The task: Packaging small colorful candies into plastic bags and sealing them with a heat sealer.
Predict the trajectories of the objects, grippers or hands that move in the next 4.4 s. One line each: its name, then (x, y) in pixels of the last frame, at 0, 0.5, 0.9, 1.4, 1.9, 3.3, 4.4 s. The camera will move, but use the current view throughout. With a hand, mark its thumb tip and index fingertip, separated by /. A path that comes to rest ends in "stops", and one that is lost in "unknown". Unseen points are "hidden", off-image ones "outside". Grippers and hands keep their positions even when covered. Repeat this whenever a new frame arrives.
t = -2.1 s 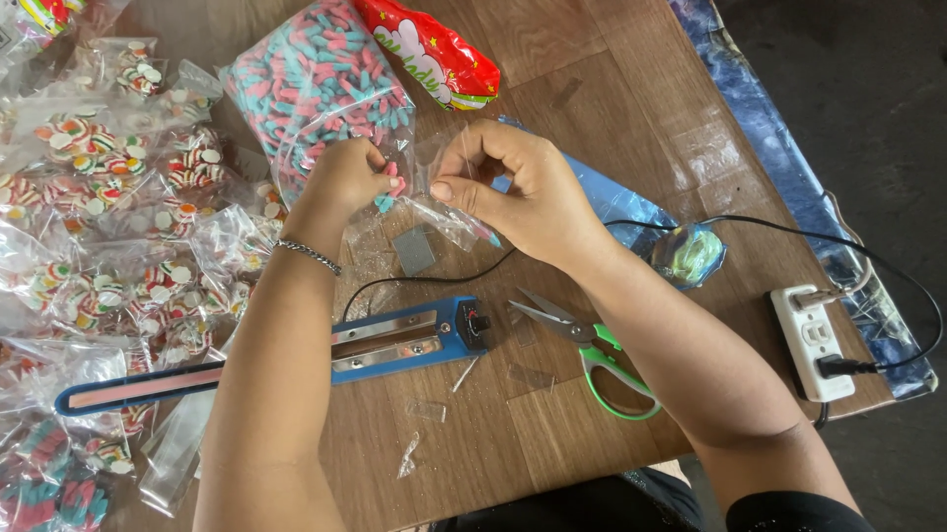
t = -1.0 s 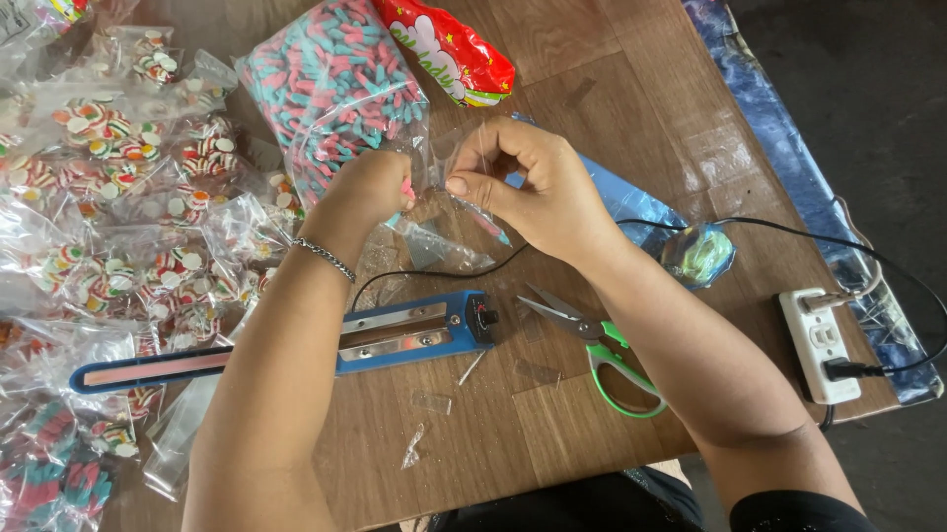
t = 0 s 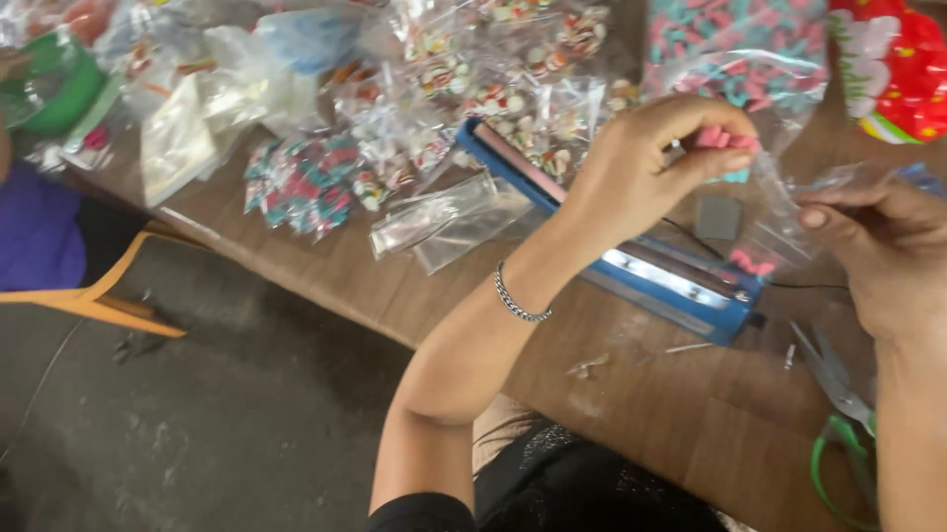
small clear plastic candy bag: (772, 229) (696, 267) (683, 260) (689, 268) (691, 264) (706, 255) (722, 250)
handful of pink and blue gummy candies: (725, 148) (715, 192) (707, 207) (711, 216) (700, 208) (728, 213) (741, 216)
left hand: (745, 157)/(751, 142) (734, 199)/(742, 178) (731, 210)/(723, 207) (727, 218)/(725, 210) (720, 209)/(717, 200) (749, 222)/(747, 212) (747, 222)/(755, 206)
right hand: (804, 209)/(816, 195) (682, 265)/(687, 254) (685, 267)/(705, 268) (687, 263)/(698, 248) (684, 260)/(694, 251) (693, 258)/(698, 252) (717, 250)/(713, 235)

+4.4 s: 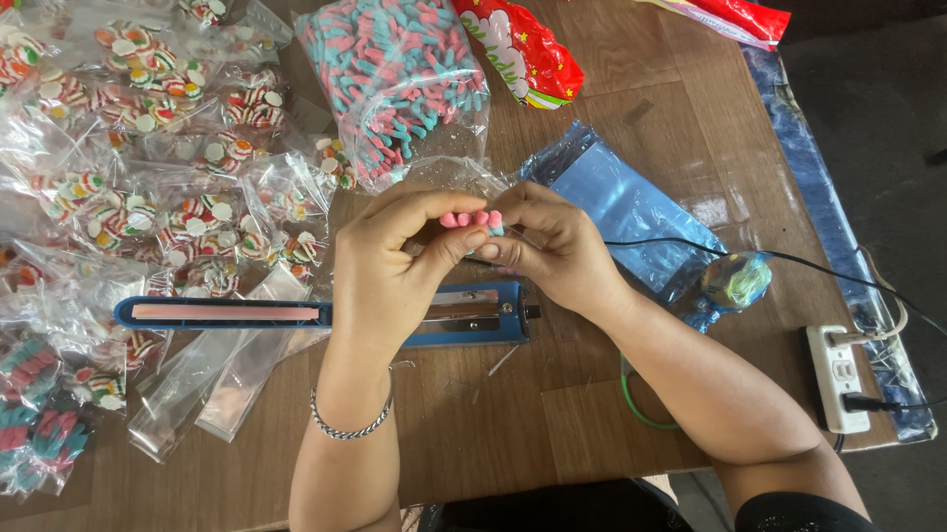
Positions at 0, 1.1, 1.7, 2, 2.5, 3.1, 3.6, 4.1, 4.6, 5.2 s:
handful of pink and blue gummy candies: (473, 222) (477, 228) (476, 221) (482, 224) (488, 224) (490, 231) (504, 228) (506, 232) (502, 235) (493, 244)
left hand: (481, 225)/(479, 207) (462, 240)/(462, 228) (471, 228)/(465, 218) (469, 226)/(478, 212) (471, 234)/(447, 195) (494, 250)/(499, 203) (486, 256)/(488, 226) (478, 253)/(495, 223) (490, 247)/(488, 236) (480, 231)/(474, 235)
right hand: (483, 249)/(476, 234) (482, 254)/(475, 237) (485, 251)/(476, 236) (482, 251)/(477, 240) (486, 245)/(476, 228) (492, 255)/(477, 241) (489, 246)/(482, 230) (491, 248)/(485, 235) (494, 248)/(480, 229) (503, 228)/(490, 213)

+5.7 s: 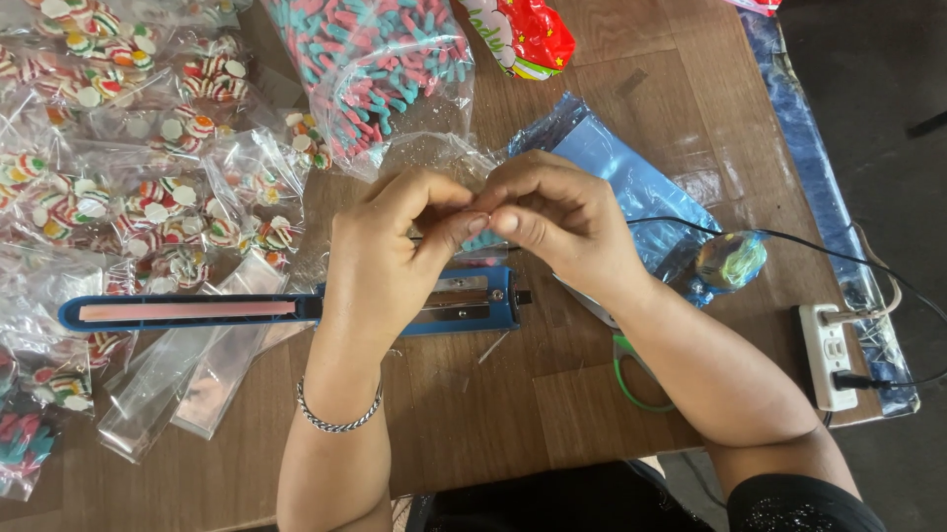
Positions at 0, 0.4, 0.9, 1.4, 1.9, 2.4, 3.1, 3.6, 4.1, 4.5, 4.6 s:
small clear plastic candy bag: (482, 236) (490, 235) (498, 235) (492, 236) (493, 232) (490, 449) (443, 380) (441, 364) stops
handful of pink and blue gummy candies: (481, 236) (493, 238) (501, 240) (493, 241) (493, 237) (495, 471) (438, 335) stops
left hand: (480, 214)/(465, 213) (493, 232)/(477, 218) (494, 217)/(479, 212) (488, 207)/(477, 216) (487, 207)/(470, 217) (484, 437)/(458, 442) (411, 343)/(411, 340) (412, 304)/(409, 314) (411, 298)/(406, 308) (412, 300)/(399, 296) (409, 300)/(408, 302)
right hand: (497, 218)/(482, 209) (497, 208)/(495, 203) (502, 205)/(503, 204) (496, 216)/(509, 216) (510, 213)/(509, 205) (513, 427)/(511, 402) (449, 331)/(463, 337) (449, 292)/(457, 290) (450, 286)/(457, 287) (450, 285)/(453, 282) (444, 287)/(438, 269)

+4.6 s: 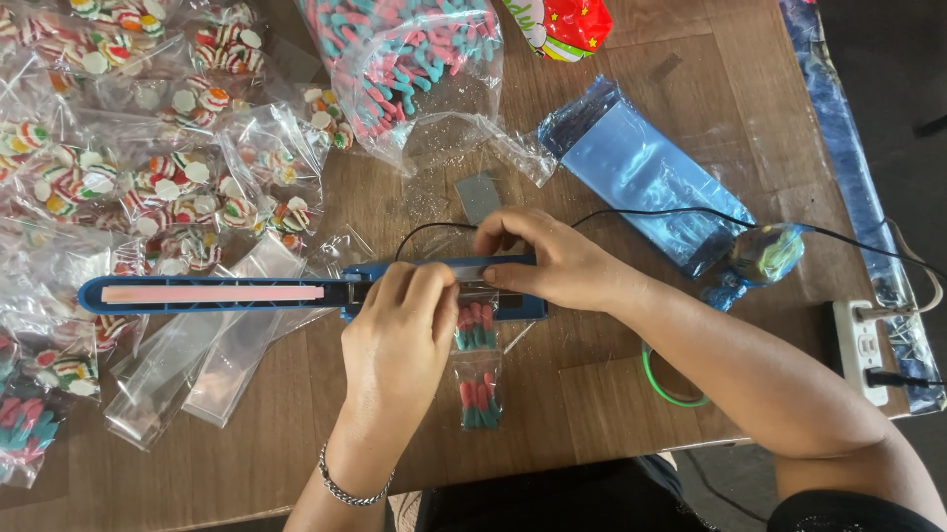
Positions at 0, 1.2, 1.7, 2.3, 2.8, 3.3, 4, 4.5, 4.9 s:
small clear plastic candy bag: (478, 350) (477, 353) (485, 358) (486, 361) (487, 365) stops
blue heat sealer with hinged lever: (339, 294) (335, 294) (435, 300) (434, 295) (440, 296) stops
left hand: (445, 285)/(445, 286) (18, 290)/(12, 243) (508, 309)/(504, 272) (508, 284)/(533, 271) (517, 283)/(525, 275) (520, 284)/(520, 265) (521, 286)/(520, 271) stops
right hand: (481, 272)/(474, 253) (485, 268)/(459, 275) (490, 272)/(468, 276) (492, 267)/(482, 283) (492, 270)/(477, 284) (490, 269)/(473, 277) (492, 269)/(471, 276) (490, 269)/(474, 283) (493, 268)/(483, 291)

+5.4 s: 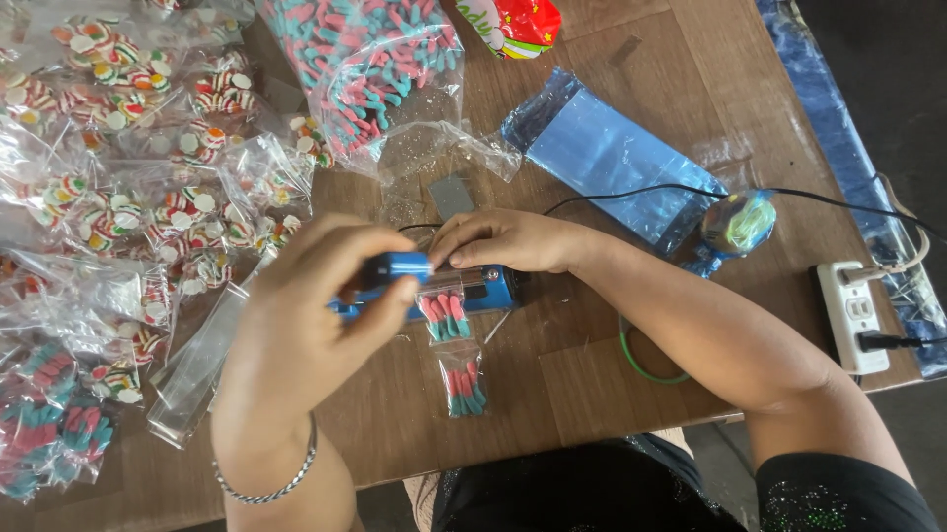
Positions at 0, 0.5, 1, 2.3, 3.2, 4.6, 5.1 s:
small clear plastic candy bag: (454, 346) (453, 344) (444, 346) (439, 346) (441, 345) (408, 351) (406, 323)
handful of pink and blue gummy candies: (444, 316) (446, 313) (439, 314) (434, 314) (436, 313) (410, 362) (405, 320)
blue heat sealer with hinged lever: (397, 291) (339, 291) (353, 284) (342, 286) (342, 287) (304, 299) (304, 299)
left hand: (408, 278)/(408, 256) (92, 319)/(102, 289) (94, 309)/(109, 290) (82, 317)/(89, 312) (94, 312)/(108, 306) (415, 333)/(402, 324) (379, 310)/(380, 324)
right hand: (452, 260)/(430, 266) (451, 252)/(420, 251) (426, 259)/(422, 263) (420, 270)/(419, 271) (422, 277)/(423, 277) (407, 326)/(408, 320) (627, 353)/(630, 329)

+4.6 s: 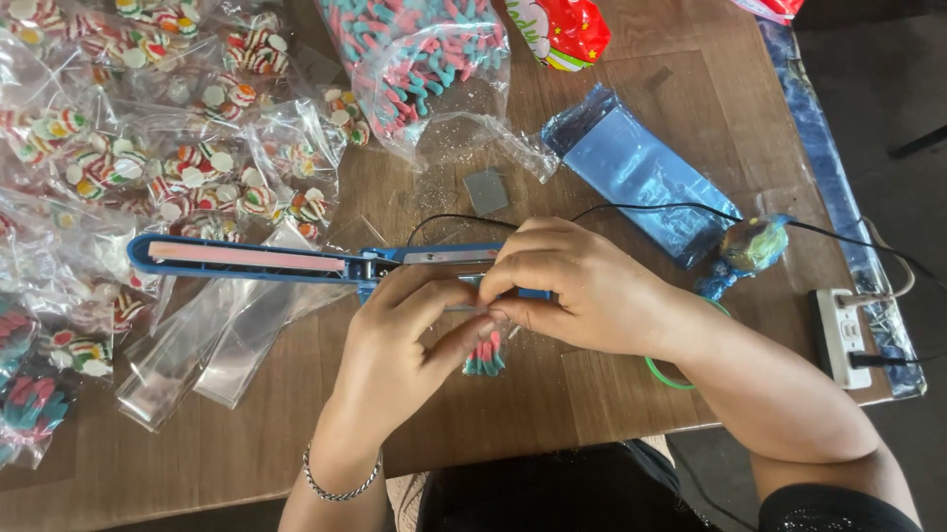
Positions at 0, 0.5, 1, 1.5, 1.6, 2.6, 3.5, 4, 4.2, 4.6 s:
small clear plastic candy bag: (484, 334) (483, 306) (432, 290) (436, 276) (440, 265) (487, 293) (488, 286) (482, 288) stops
handful of pink and blue gummy candies: (485, 346) (482, 303) (430, 286) (431, 270) (436, 257) (485, 296) (485, 294) (476, 296) stops
green-handled scissors: (663, 340) (663, 340) (676, 315) (684, 391) (669, 392) (572, 321) (567, 316) (553, 313) stops
left hand: (491, 317)/(477, 306) (459, 290)/(455, 304) (402, 270)/(407, 270) (400, 245)/(401, 240) (407, 227)/(410, 221) (466, 273)/(470, 272) (468, 262)/(472, 261) (464, 258)/(468, 257) stops
right hand: (486, 309)/(487, 302) (670, 357)/(675, 335) (678, 361)/(703, 318) (707, 437)/(646, 408) (676, 433)/(637, 405) (585, 363)/(613, 291) (600, 330)/(621, 291) (599, 323)/(604, 280) (601, 318)/(609, 283) (602, 314)/(610, 282)

